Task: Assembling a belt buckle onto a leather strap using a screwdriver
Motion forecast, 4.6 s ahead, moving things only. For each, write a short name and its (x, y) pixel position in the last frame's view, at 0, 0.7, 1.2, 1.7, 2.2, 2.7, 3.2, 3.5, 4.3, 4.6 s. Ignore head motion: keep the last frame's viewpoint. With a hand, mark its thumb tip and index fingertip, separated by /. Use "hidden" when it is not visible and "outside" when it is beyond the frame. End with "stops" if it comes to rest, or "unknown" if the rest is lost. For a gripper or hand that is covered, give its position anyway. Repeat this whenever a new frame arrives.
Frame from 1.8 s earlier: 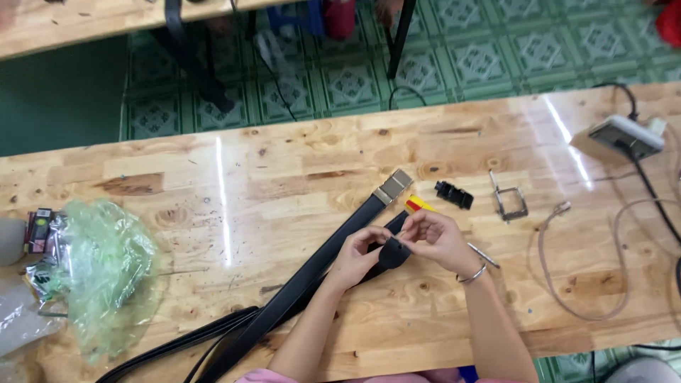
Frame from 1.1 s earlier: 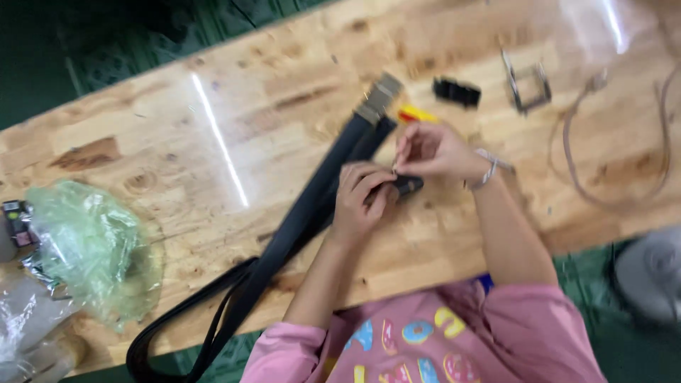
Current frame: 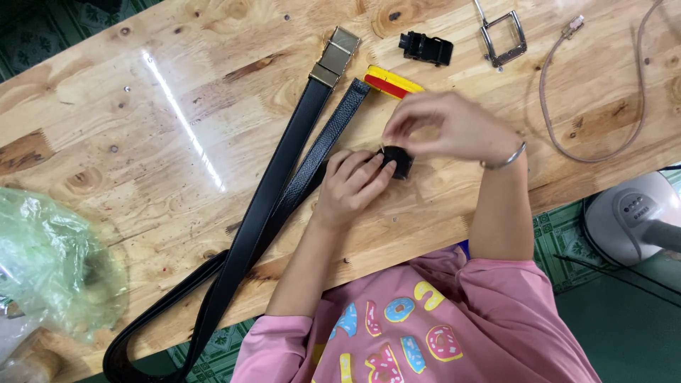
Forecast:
black leather strap: (397, 161) (382, 163) (372, 158) (377, 158) (392, 163) (394, 169) (394, 158) (382, 146) (383, 131) (381, 128)
small silver screw post: hidden hidden hidden hidden (379, 139) (379, 156) (380, 148) hidden hidden hidden
left hand: (389, 170)/(394, 168) (365, 172)/(379, 168) (359, 171)/(370, 163) (364, 169)/(375, 168) (374, 170)/(395, 172) (379, 171)/(394, 173) (379, 158)/(381, 160) (376, 146)/(377, 145) (374, 138)/(369, 131) (370, 134)/(367, 124)
right hand: (401, 146)/(383, 137) (370, 99)/(365, 74) (333, 119)/(342, 107) (342, 120)/(344, 103) (383, 149)/(381, 135) (383, 162)/(380, 155) (391, 153)/(387, 150) (389, 159)/(379, 140) (385, 135)/(377, 108) (375, 134)/(363, 95)

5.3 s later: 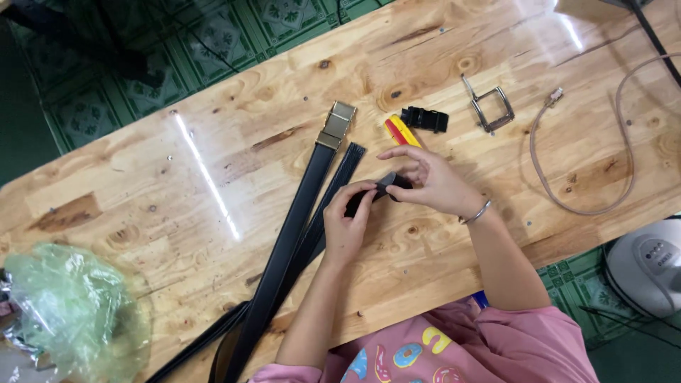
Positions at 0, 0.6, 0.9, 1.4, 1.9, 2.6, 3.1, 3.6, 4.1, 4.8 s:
black leather strap: (389, 184) (387, 199) (390, 204) (386, 201) (389, 202) (385, 202) (384, 208) stops
silver pin buckle: (493, 110) (496, 108) (494, 106) (440, 157) (433, 197) (409, 186) (411, 196) (401, 202) (420, 201) hidden
left hand: (373, 191)/(374, 186) (368, 195)/(371, 193) (369, 206)/(391, 199) (367, 204)/(387, 190) (369, 210)/(394, 190) (375, 201)/(389, 183) (373, 206)/(389, 196) (377, 203)/(391, 189) (371, 203)/(380, 214) (372, 203)/(386, 201)
right hand: (386, 190)/(380, 152) (493, 113)/(516, 96) (477, 113)/(513, 85) (438, 180)/(439, 146) (419, 225)/(425, 191) (393, 207)/(385, 202) (406, 193)/(397, 192) (396, 216)/(402, 215) (401, 193)/(394, 192) (403, 199)/(406, 201)

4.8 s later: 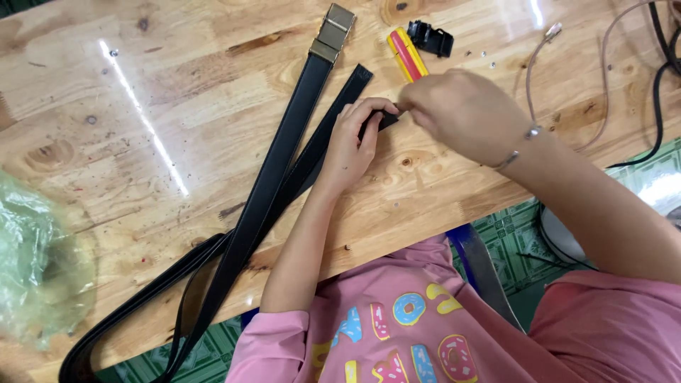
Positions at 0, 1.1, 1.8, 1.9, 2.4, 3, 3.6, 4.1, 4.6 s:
silver pin buckle: hidden (419, 114) (414, 109) (413, 110) (412, 106) (415, 112) (408, 106) (409, 104) (423, 98)
left hand: (377, 116)/(395, 113) (376, 117)/(376, 102) stops
right hand: (414, 110)/(415, 115) (411, 98)/(394, 95) (389, 117)/(392, 105) (388, 117)/(394, 107) (389, 117)/(393, 106) (387, 120)/(387, 102) (387, 123)/(387, 117) (396, 125)/(397, 113) (409, 91)/(413, 92)

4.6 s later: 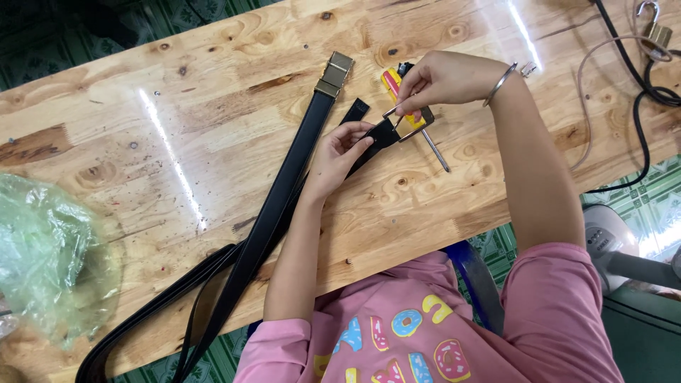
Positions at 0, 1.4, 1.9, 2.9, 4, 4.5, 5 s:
black leather strap: (380, 136) (380, 136) (379, 136) (366, 147) (368, 140) stops
silver pin buckle: (409, 119) (392, 130) (391, 127) (387, 121) stops
right hand: (397, 114)/(401, 115) (453, 93)/(454, 89) (453, 96)/(456, 94) (379, 143)/(376, 137) (377, 145)/(381, 135) (379, 143)/(384, 133) (381, 139)/(389, 119)

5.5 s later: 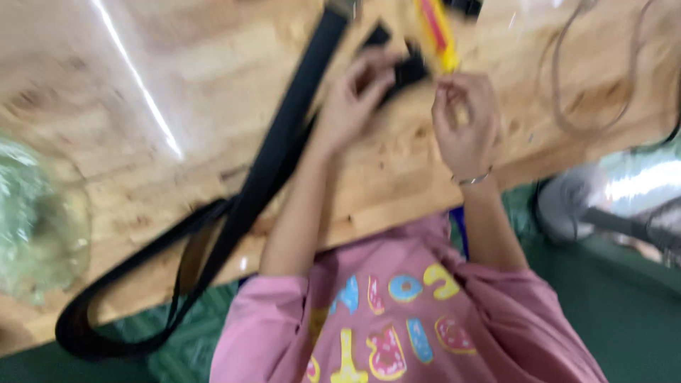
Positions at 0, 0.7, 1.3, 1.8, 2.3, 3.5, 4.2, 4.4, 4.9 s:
black leather strap: (405, 72) (403, 74) (405, 81) (401, 81) (405, 79) (393, 87) (396, 86) (393, 92) (391, 94)
small silver screw: hidden hidden (409, 97) (412, 76) (420, 58) (402, 82) (403, 83) hidden hidden
left hand: (390, 77)/(396, 56) (390, 80)/(391, 56) (400, 84)/(403, 59) (395, 84)/(402, 74) (401, 82)/(402, 65) (398, 84)/(388, 54) (398, 84)/(392, 55) stops
right hand: (446, 85)/(440, 81) (379, 174)/(381, 171) (419, 100)/(418, 89) (421, 76)/(416, 64) (432, 59)/(425, 48) (410, 96)/(403, 94) (410, 97)/(408, 93) (408, 93)/(408, 88) (405, 92)/(408, 83)

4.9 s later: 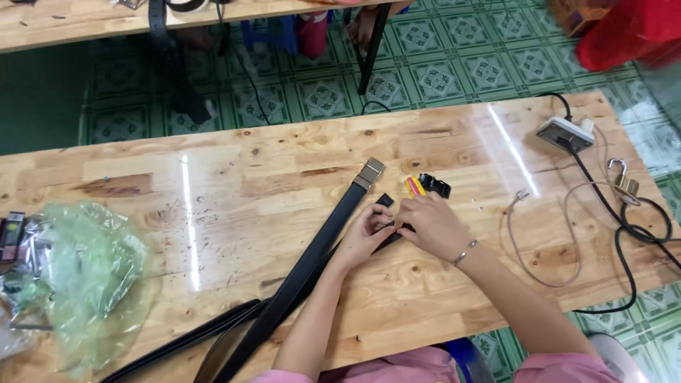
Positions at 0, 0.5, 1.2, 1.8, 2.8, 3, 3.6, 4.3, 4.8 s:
black leather strap: (392, 234) (383, 233) (392, 227) (400, 226) (406, 228) stops
silver pin buckle: hidden hidden (410, 213) (415, 216) (419, 223) (418, 220) (420, 215) (423, 210) (415, 217)
yellow and red screwdriver: (416, 188) (416, 188) (416, 188) (416, 188) (432, 203) (451, 204) (447, 204) (455, 200) (479, 200)
left hand: (396, 229)/(392, 213) (397, 226)/(392, 209) (399, 231)/(393, 215) (404, 230)/(400, 216) (403, 231)/(406, 227) (402, 230)/(406, 222) stops
right hand: (401, 233)/(402, 228) (394, 231)/(395, 226) (402, 234)/(405, 231) (409, 233)/(409, 230) (423, 216)/(433, 211) (450, 198)/(442, 200) (426, 213)/(431, 212) (427, 201)/(438, 202) (493, 185)/(465, 196)

